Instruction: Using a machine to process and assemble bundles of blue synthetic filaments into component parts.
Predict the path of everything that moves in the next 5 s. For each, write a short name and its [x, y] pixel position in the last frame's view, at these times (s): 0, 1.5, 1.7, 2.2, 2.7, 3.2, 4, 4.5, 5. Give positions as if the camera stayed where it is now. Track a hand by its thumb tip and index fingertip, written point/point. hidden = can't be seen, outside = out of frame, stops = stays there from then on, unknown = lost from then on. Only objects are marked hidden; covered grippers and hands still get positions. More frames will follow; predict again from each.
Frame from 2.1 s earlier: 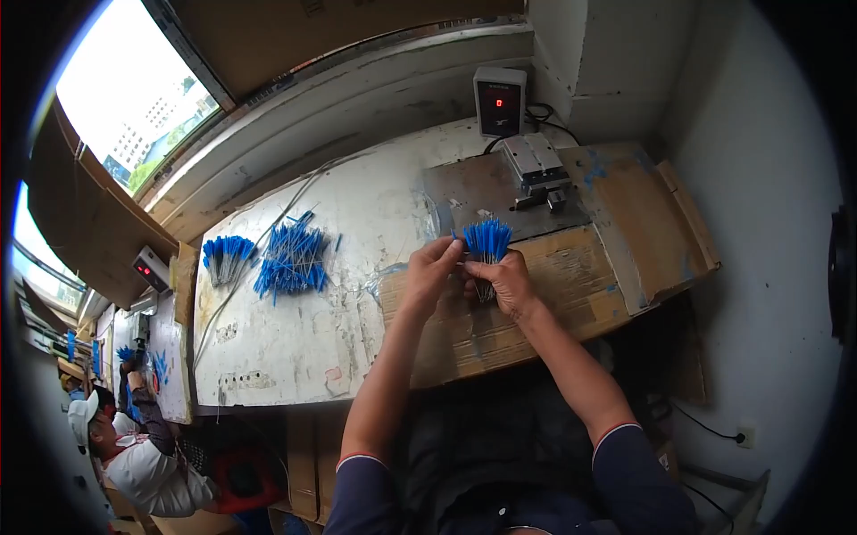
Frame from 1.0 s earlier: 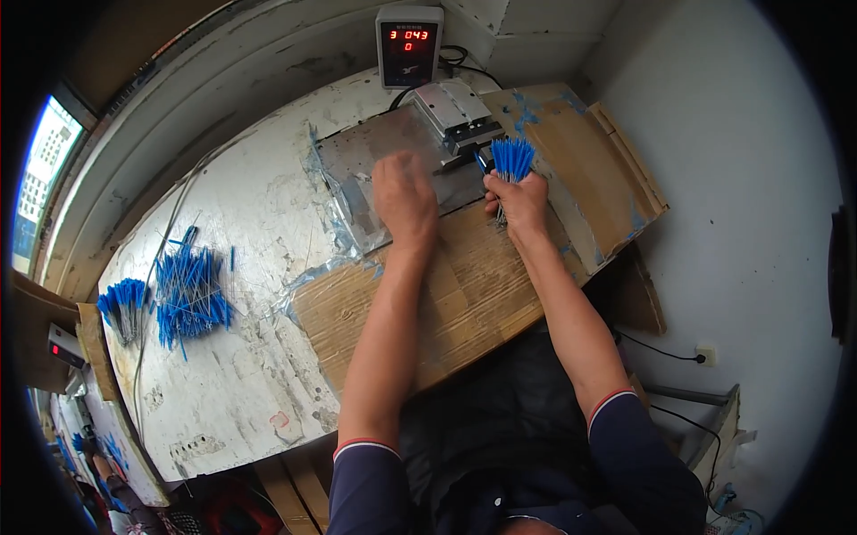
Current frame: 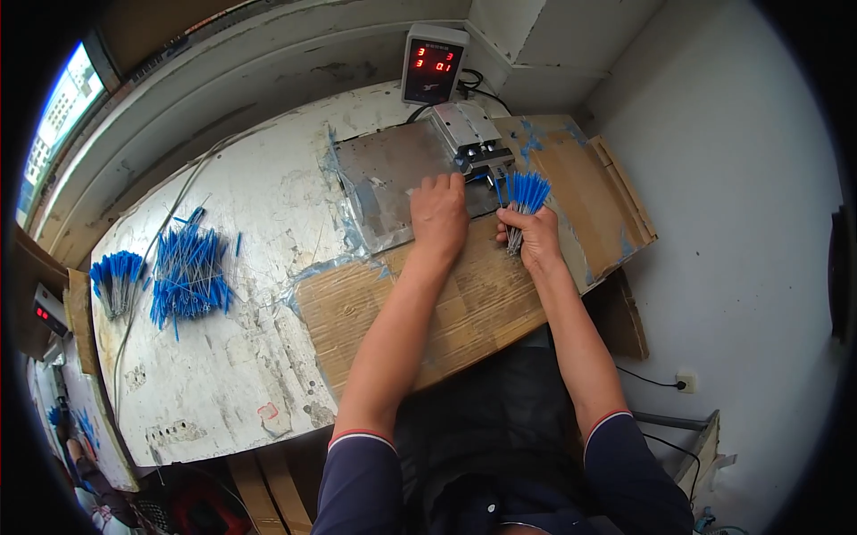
large bundle of blue-tipped wire brushes: [524, 203] [520, 200] [519, 200] [517, 192] [514, 182] [519, 190] [510, 196] [516, 199] [514, 188]
small bunch of blue-tipped wire brushes: [475, 178] [477, 174] [478, 174] [467, 151] [465, 152] [480, 169] [478, 153] [460, 146] [451, 144]
left hand: [454, 194]/[456, 188] [459, 192]/[456, 189] [455, 197]/[456, 190] [455, 174]/[449, 174] [450, 174]/[445, 171] [465, 185]/[460, 184] [459, 177]/[453, 176] [453, 175]/[448, 174] [444, 169]/[436, 169]
right hand: [501, 210]/[509, 206] [505, 198]/[506, 199] [504, 199]/[505, 200] [492, 197]/[499, 196] [491, 186]/[497, 185] [498, 184]/[501, 187] [489, 204]/[493, 201] [494, 201]/[496, 202] [497, 190]/[499, 191]

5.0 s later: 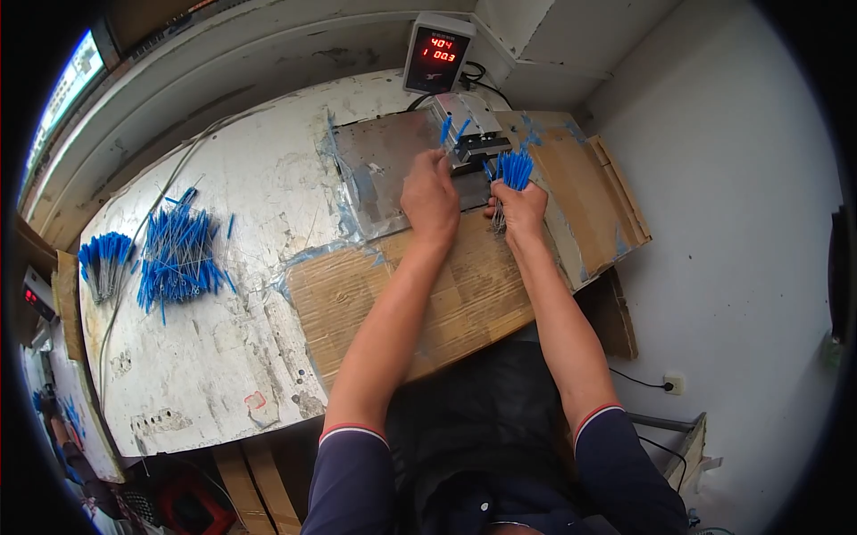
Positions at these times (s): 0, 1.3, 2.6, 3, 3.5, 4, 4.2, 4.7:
small bunch of blue-tipped wire brushes: [451, 134] [463, 144] [477, 159] [463, 141] [472, 143] stops
left hand: [443, 158]/[435, 157] [453, 168]/[447, 168] [461, 179]/[455, 180] [451, 165]/[443, 166] [457, 166]/[452, 166] stops

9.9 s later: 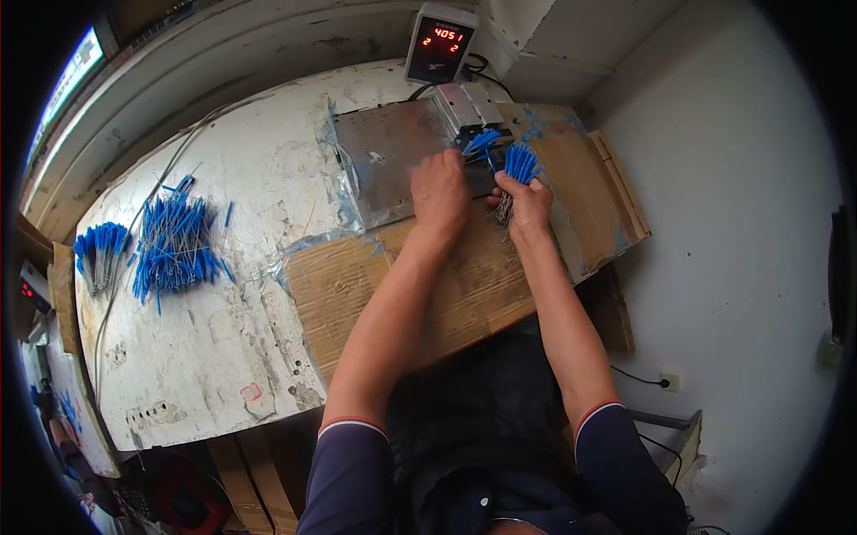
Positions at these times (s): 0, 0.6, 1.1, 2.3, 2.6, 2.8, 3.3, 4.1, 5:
small bunch of blue-tipped wire brushes: [478, 144] [481, 150] [462, 130] [481, 149] [472, 134] [470, 134] [474, 137] [478, 143] [487, 162]
left hand: [461, 162]/[456, 162] [459, 174]/[458, 169] [448, 156]/[441, 155] [459, 172]/[457, 168] [454, 161]/[448, 161] [453, 159]/[447, 160] [455, 161]/[448, 163] [463, 161]/[453, 166] [469, 180]/[458, 180]

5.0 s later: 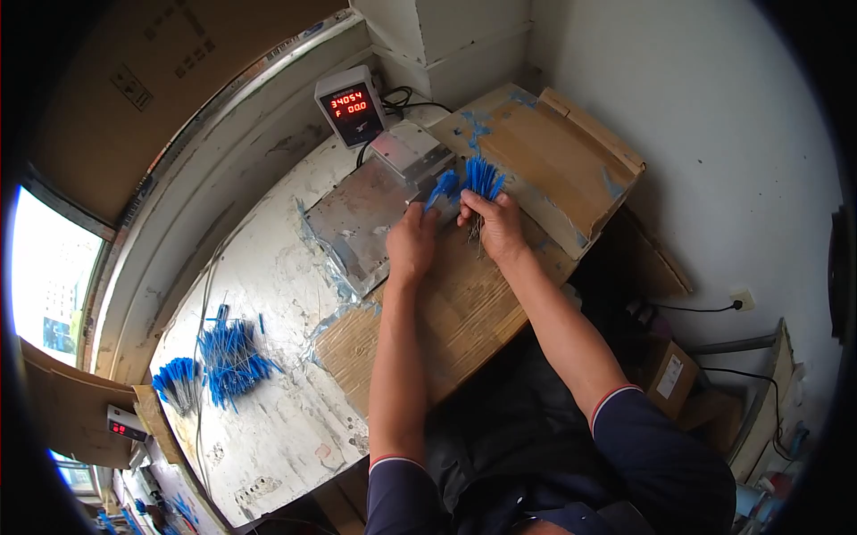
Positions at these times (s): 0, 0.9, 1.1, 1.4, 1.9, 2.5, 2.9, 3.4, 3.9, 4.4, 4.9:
large bundle of blue-tipped wire brushes: [482, 189] [473, 189] [473, 188] [470, 187] [472, 188] [472, 188] [475, 187] [466, 189] [473, 188] [460, 193] [468, 203]
small bunch of blue-tipped wire brushes: [442, 189] [399, 203] [400, 201] [400, 192] [411, 187] [407, 182] [408, 184] [413, 213] [385, 207] [381, 213] [386, 206]
left hand: [433, 213]/[427, 217] [413, 233]/[411, 232] [409, 230]/[410, 231] [411, 223]/[411, 223] [416, 218]/[416, 218] [411, 213]/[411, 214] [411, 213]/[411, 215] [420, 243]/[426, 236] [412, 227]/[419, 223] [404, 229]/[407, 223] [405, 226]/[408, 219]
right hand: [468, 192]/[470, 192] [456, 191]/[457, 198] [456, 192]/[457, 200] [455, 193]/[457, 201] [456, 193]/[458, 201] [457, 193]/[459, 201] [461, 191]/[461, 199] [454, 193]/[451, 199] [456, 192]/[455, 195] [450, 206]/[451, 207] [458, 213]/[463, 214]

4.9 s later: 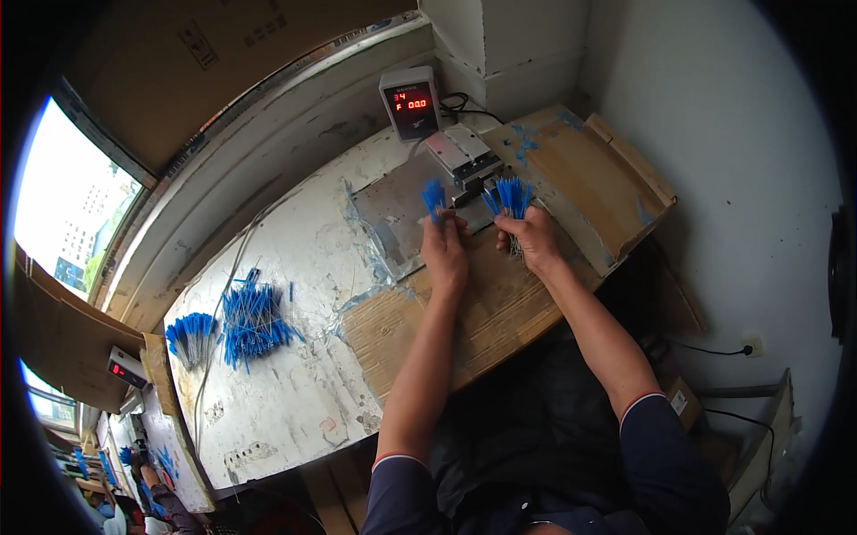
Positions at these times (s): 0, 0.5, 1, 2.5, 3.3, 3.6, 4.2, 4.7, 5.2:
large bundle of blue-tipped wire brushes: [510, 209] [508, 193] [504, 188] [514, 192] [514, 197] [520, 202] [515, 191] [517, 190] [520, 197]
small bunch of blue-tipped wire brushes: [434, 199] [428, 181] [428, 181] [453, 176] [468, 181] [472, 187] [447, 177] [458, 179] [470, 183]
left hand: [448, 220]/[452, 214] [443, 204]/[445, 198] [441, 203]/[442, 197] [451, 204]/[447, 207] [462, 205]/[457, 206] [461, 211]/[459, 207] [448, 207]/[443, 206] [452, 206]/[447, 202] [461, 208]/[456, 206]
right hand: [500, 216]/[504, 218] [497, 205]/[503, 205] [494, 199]/[499, 199] [495, 200]/[503, 196] [501, 199]/[503, 198] [502, 209]/[508, 205] [498, 202]/[503, 197] [498, 192]/[501, 192] [501, 200]/[502, 201]

